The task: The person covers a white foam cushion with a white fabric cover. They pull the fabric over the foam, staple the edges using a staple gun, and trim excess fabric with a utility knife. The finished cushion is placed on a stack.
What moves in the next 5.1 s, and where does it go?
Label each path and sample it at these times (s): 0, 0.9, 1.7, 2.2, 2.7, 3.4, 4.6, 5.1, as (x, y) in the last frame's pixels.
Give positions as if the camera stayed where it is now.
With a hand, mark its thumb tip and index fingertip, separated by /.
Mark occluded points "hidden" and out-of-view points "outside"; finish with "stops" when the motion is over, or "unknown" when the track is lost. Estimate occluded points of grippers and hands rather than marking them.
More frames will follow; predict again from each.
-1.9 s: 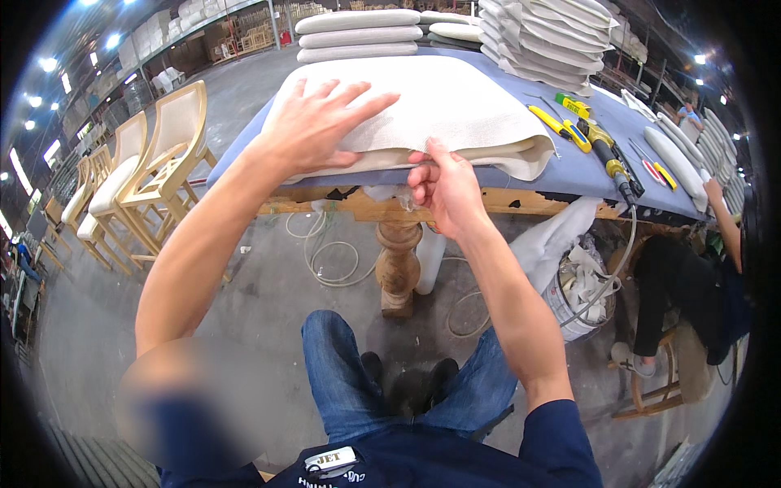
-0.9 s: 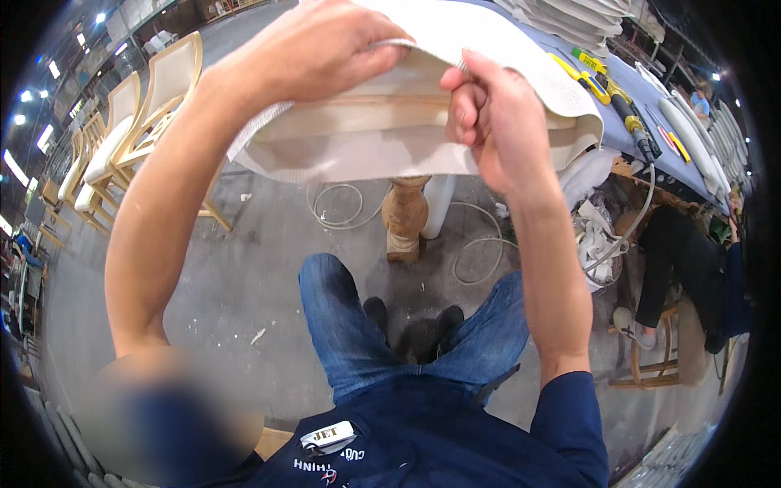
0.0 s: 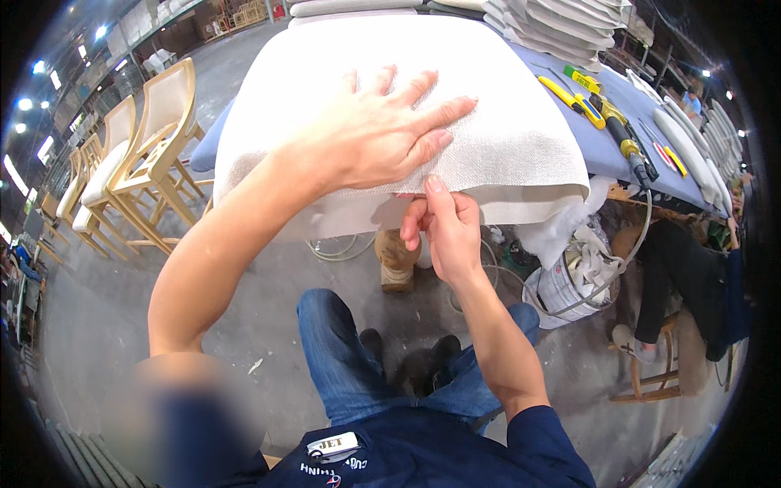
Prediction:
cushion with white fabric cover: (403, 110) (416, 92) (416, 111) (407, 104) (408, 101) (405, 98) (464, 102) (435, 102)
left hand: (437, 134)/(464, 97) outside (415, 29)/(404, 20) (439, 107)/(444, 75) (430, 154)/(465, 109) (417, 186)/(474, 128) (380, 161)/(446, 105) (401, 166)/(463, 107)
right hand: (434, 173)/(404, 208) (409, 191)/(395, 187) (406, 184)/(390, 184) (418, 172)/(401, 185) (437, 181)/(403, 203) (421, 187)/(397, 204) (414, 233)/(399, 228) (615, 122)/(622, 110)

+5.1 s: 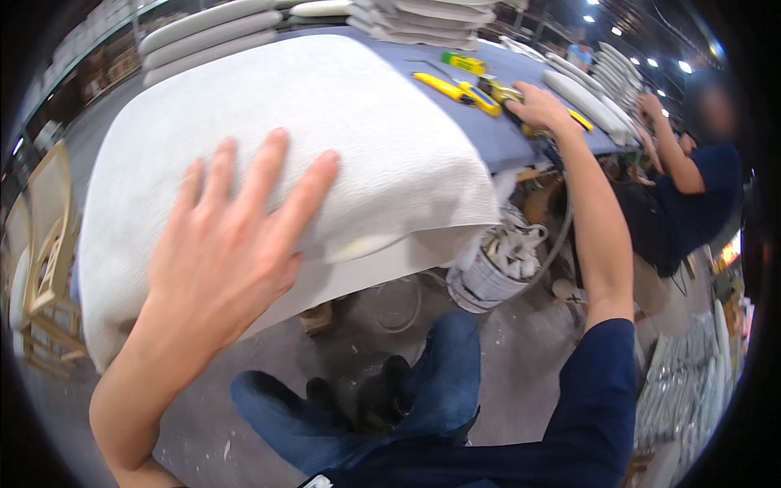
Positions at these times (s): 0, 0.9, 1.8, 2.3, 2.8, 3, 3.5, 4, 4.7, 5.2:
cushion with white fabric cover: (287, 159) (239, 178) (242, 173) (245, 176) (226, 184) (231, 173) (273, 168) (267, 175) (252, 213) (326, 197)
yellow and black pneumatic staple gun: (519, 106) (512, 302) (374, 321) (430, 315) (554, 101) (521, 94) (520, 104) (545, 121) stops
left hand: (270, 250)/(323, 157) (277, 235)/(324, 148) (270, 241)/(332, 150) (278, 237)/(327, 147) (301, 229)/(328, 146) (289, 240)/(315, 151) (199, 259)/(225, 167) (222, 267)/(248, 161) (386, 224)/(433, 185) (483, 134)/(419, 123)
right hand: (508, 102)/(512, 86) (461, 342)/(472, 295) (335, 372)/(344, 306) (385, 347)/(383, 331) (556, 125)/(563, 97) (526, 115)/(528, 92) (511, 92)/(513, 83) (427, 306)/(424, 293) (425, 373)/(417, 362) (452, 316)/(440, 298)

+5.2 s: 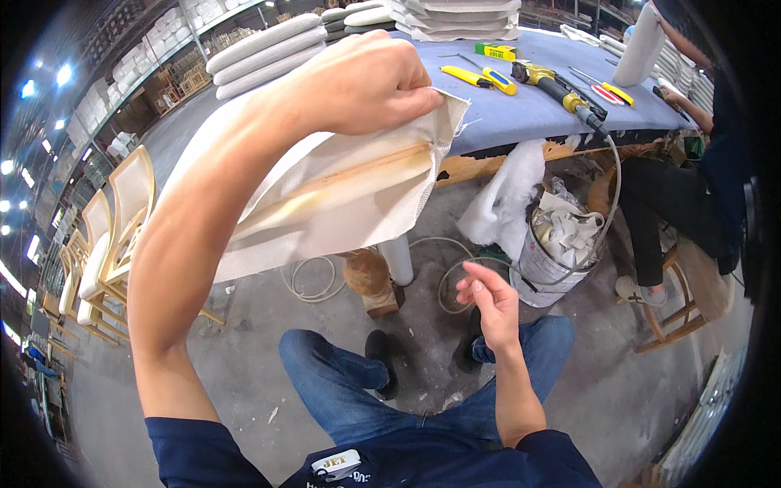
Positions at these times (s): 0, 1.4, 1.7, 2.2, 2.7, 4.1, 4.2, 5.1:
cushion with white fabric cover: (323, 159) (343, 133) (352, 130) (352, 122) (353, 119) stops
left hand: (436, 101)/(388, 103) (436, 152)/(450, 148) (433, 156)/(451, 150) (416, 185)/(437, 175) (420, 186)/(435, 175) (419, 189)/(440, 174) (417, 187)/(440, 171) (410, 180)/(434, 155)
right hand: (474, 284)/(465, 266) (479, 175)/(418, 180) (444, 190)/(403, 206) (424, 220)/(397, 210) (423, 222)/(394, 207) (411, 209)/(391, 200) (411, 208)/(391, 197) (416, 193)/(393, 183)

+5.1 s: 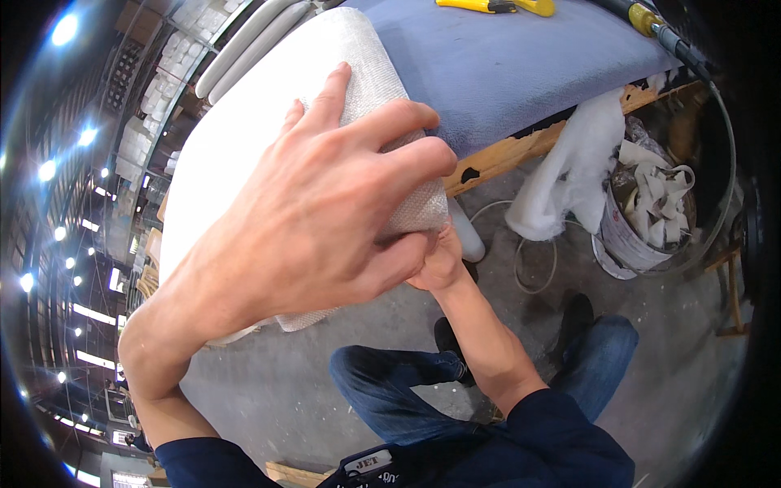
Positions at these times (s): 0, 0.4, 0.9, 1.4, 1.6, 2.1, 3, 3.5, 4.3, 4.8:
cushion with white fabric cover: (287, 152) (291, 152) (287, 150) (295, 148) (304, 161) (302, 163) (301, 163) (294, 170) stops
yellow and black pneumatic staple gun: (628, 10) (628, 10) (628, 10) (628, 10) (628, 10) outside (525, 315) (522, 320) (718, 146) outside
left hand: (391, 227)/(426, 171) (389, 236)/(420, 176) (413, 244)/(436, 182) (398, 212)/(434, 155) (398, 213)/(422, 156) (413, 205)/(431, 150) (409, 197)/(436, 138) (404, 194)/(440, 141) (408, 190)/(428, 132) (406, 197)/(428, 138)
right hand: (418, 229)/(381, 218) (425, 230)/(384, 209) (444, 231)/(397, 211) (447, 221)/(412, 212) (483, 244)/(476, 248) outside (470, 341)/(492, 314) (459, 340)/(504, 289) (686, 205)/(714, 126) outside

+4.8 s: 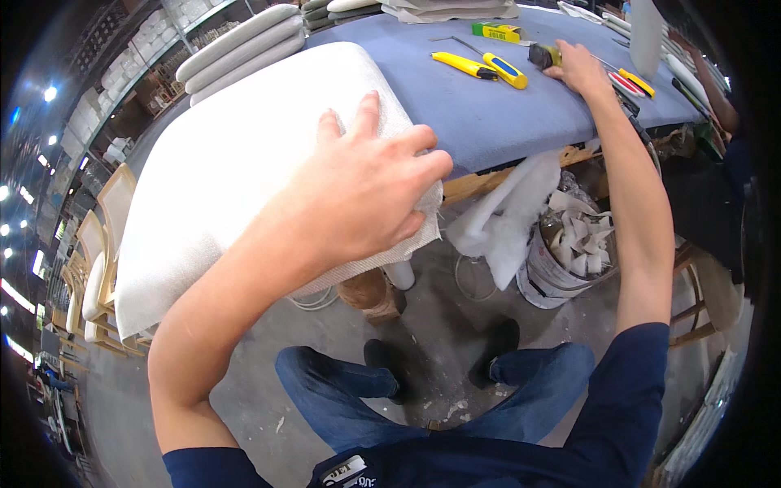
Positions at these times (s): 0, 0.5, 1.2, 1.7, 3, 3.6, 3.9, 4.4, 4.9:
cushion with white fabric cover: (269, 171) (269, 168) (282, 181) (279, 184) (273, 186) (273, 192) (279, 185) (275, 186) (295, 192)
left hand: (401, 205)/(427, 163) (412, 202)/(433, 154) (384, 184)/(422, 160) (391, 185)/(445, 121) (490, 272)/(486, 256) (352, 183)/(358, 161) (380, 148)/(349, 155) (382, 109)/(388, 95) (379, 120)/(388, 111)
right hand: (551, 68)/(559, 46) (475, 257)/(464, 238) (535, 275)/(529, 263) (518, 283)/(514, 272) (509, 245)/(507, 235) (489, 268)/(486, 258) (497, 283)/(500, 270) (505, 297)/(513, 279) (559, 256)/(560, 255)

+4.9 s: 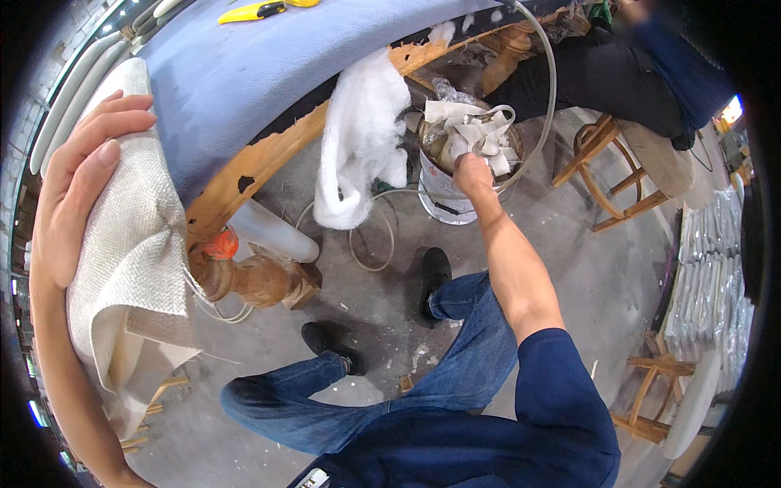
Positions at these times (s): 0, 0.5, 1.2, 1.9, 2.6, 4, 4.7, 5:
cushion with white fabric cover: (128, 244) (120, 259) (61, 363) (61, 363) (61, 363) (92, 249) (89, 257) (90, 260)
small tuft of white batting: hidden (456, 151) (134, 397) hidden outside (196, 175) hidden hidden
left hand: (112, 152)/(139, 125) (99, 151)/(122, 112) (100, 377)/(75, 338) unknown
right hand: (458, 169)/(458, 167) (481, 145)/(473, 129) (191, 443)/(167, 408) unknown

